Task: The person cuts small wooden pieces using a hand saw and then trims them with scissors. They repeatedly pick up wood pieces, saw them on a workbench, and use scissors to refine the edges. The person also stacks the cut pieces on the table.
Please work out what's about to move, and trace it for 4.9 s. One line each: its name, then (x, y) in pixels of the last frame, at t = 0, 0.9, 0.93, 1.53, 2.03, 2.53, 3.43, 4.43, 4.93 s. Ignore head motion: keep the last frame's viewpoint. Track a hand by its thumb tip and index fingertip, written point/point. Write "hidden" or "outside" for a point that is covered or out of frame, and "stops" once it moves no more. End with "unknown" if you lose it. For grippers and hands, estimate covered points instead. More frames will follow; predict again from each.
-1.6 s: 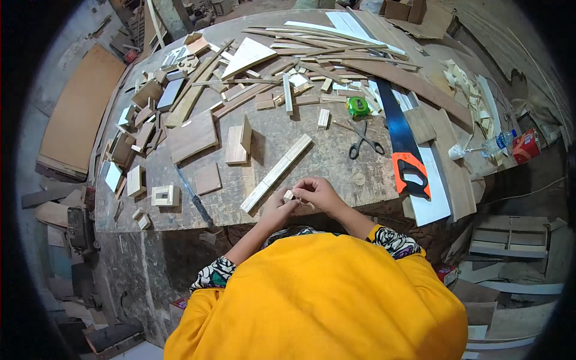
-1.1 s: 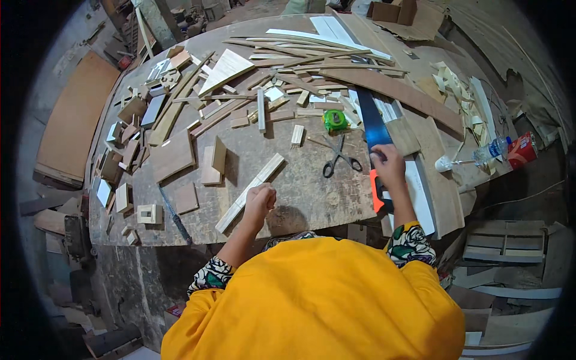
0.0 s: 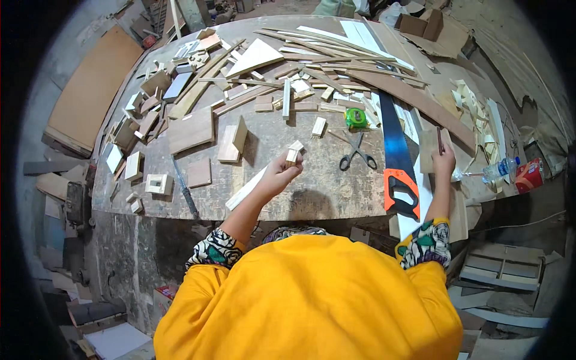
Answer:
small pale wood block: (292, 157) (277, 174) (276, 175) (265, 187) hidden hidden hidden (254, 165) (259, 165)
wooden sanding block: (434, 150) (278, 195) (276, 198) (279, 200) (256, 191) (251, 166) (253, 154) (261, 159) (248, 168)
left hand: (299, 169)/(301, 162) (286, 199)/(282, 186) (284, 201)/(280, 188) (280, 193)/(281, 186) (279, 185)/(277, 174) (270, 166)/(271, 162) (275, 167)/(277, 157) (251, 147)/(261, 142) (258, 146)/(269, 144)
right hand: (432, 152)/(438, 136) (274, 211)/(295, 163) (272, 213)/(292, 165) (277, 202)/(288, 165) (259, 202)/(269, 157) (252, 183)/(262, 139) (254, 168)/(266, 119) (258, 163)/(271, 123) (256, 174)/(263, 135)

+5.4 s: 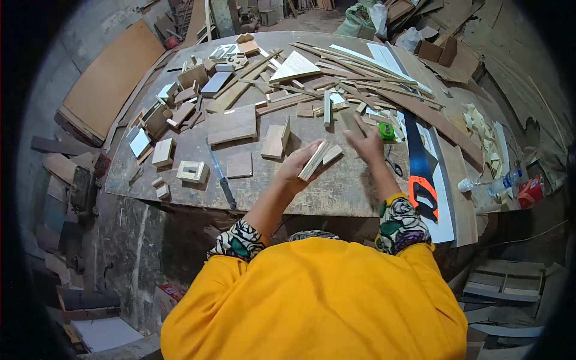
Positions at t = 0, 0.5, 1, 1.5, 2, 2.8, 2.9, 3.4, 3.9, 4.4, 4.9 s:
small pale wood block: (314, 160) (281, 158) (272, 166) (277, 171) (308, 178) (351, 191) (354, 191) (357, 196) (349, 202) (363, 205) (363, 225)
wooden sanding block: (352, 127) (362, 173) (369, 176) (343, 183) (331, 167) (383, 165) (389, 168) (380, 192) (369, 198) (383, 193) (395, 211)
left hand: (312, 140)/(321, 140) (277, 149)/(285, 153) (267, 156)/(280, 156) (273, 161)/(285, 161) (305, 171)/(315, 174) (347, 181)/(360, 178) (352, 181)/(364, 176) (363, 204)/(366, 193) (370, 203)/(370, 193) (377, 216)/(375, 211) (357, 202)/(373, 211)
right hand: (343, 137)/(352, 119) (359, 171)/(361, 157) (384, 175)/(364, 171) (354, 184)/(341, 179) (327, 181)/(333, 148) (377, 180)/(385, 151) (385, 179)/(389, 154) (387, 200)/(377, 171) (367, 217)/(376, 175) (380, 206)/(390, 168) (394, 220)/(398, 187)

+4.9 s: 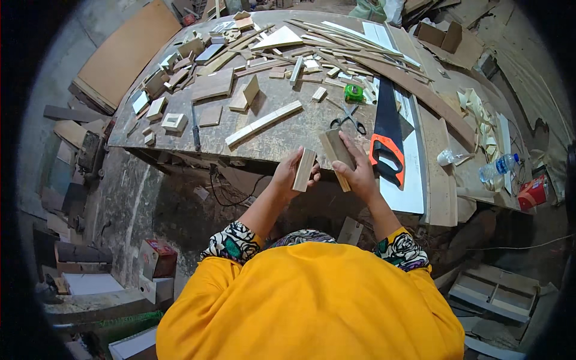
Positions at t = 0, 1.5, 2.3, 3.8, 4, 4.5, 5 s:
small pale wood block: (304, 170) (310, 165) (308, 180) hidden (293, 176) (266, 161) hidden
wooden sanding block: (337, 157) (341, 158) (321, 161) (283, 178) (300, 145) (299, 182) (292, 161)
left hand: (299, 146)/(315, 157) (307, 146)/(320, 150) (310, 156)/(321, 153) (279, 154)/(291, 151) (285, 154)/(296, 154) (258, 143)/(263, 149) (270, 136)/(281, 134)
right hand: (333, 166)/(343, 133) (338, 164)/(343, 138) (317, 173)/(326, 141) (282, 190)/(287, 150) (292, 161)/(302, 127) (295, 190)/(301, 154) (287, 178)/(292, 140)

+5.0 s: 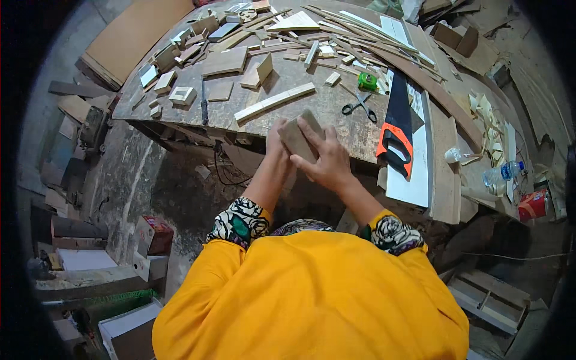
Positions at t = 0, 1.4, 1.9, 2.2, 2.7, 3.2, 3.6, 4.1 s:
small pale wood block: hidden (301, 148) (307, 150) (297, 147) (300, 141) (288, 157) (293, 159) (299, 162)
wooden sanding block: (301, 139) (311, 132) (328, 114) (319, 141) (329, 130) (327, 157) (301, 166) (309, 133)
left hand: (279, 115)/(290, 113) (285, 125)/(313, 132) (315, 151)/(314, 151) (310, 153)/(307, 146) (312, 150)/(309, 144) (278, 130)/(293, 140) (291, 133)/(307, 141) (296, 130)/(311, 130)
right hand: (294, 157)/(303, 118) (305, 143)/(318, 107) (319, 124)/(332, 92) (316, 151)/(320, 112) (324, 134)/(332, 106) (323, 161)/(327, 132) (305, 184)/(308, 147) (303, 153)/(312, 121)

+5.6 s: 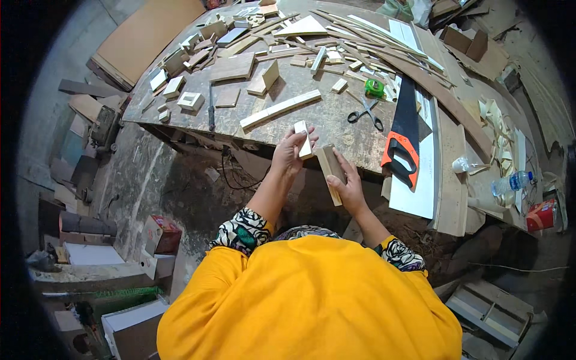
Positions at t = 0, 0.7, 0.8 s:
small pale wood block: (303, 139) (310, 162) (309, 162)
wooden sanding block: (331, 172) (325, 141) (321, 147)
left hand: (301, 131)/(304, 126) (305, 143)/(315, 144) (303, 140)/(315, 140)
right hand: (327, 179)/(336, 151) (319, 159)/(330, 128) (315, 166)/(325, 133)

